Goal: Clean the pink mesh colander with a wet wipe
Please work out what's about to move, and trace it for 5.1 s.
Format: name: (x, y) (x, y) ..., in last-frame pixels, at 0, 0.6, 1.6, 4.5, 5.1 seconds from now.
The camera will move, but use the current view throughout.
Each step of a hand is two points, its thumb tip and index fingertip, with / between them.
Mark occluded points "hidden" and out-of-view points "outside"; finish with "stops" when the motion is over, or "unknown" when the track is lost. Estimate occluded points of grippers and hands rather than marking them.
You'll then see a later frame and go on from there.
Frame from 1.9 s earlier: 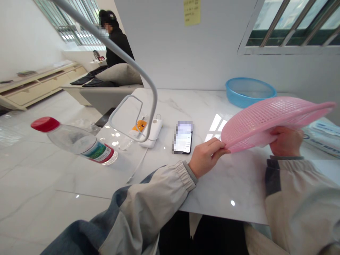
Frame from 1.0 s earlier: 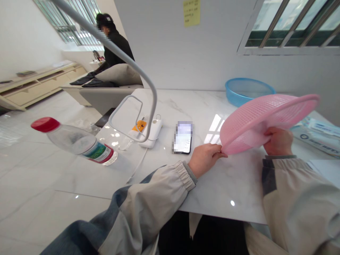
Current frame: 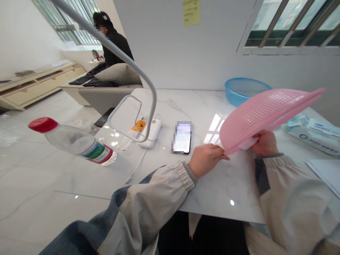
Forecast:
pink mesh colander: (264, 117) (273, 114) (262, 121) (267, 123) (264, 121)
white wet wipe: (249, 143) hidden hidden (259, 142) (256, 139)
left hand: (230, 157)/(223, 159) (230, 153)/(224, 153) (227, 148)/(221, 152) (231, 155)/(224, 155) (226, 154)/(220, 158)
right hand: (251, 130)/(258, 130) (251, 126)/(257, 122) unknown

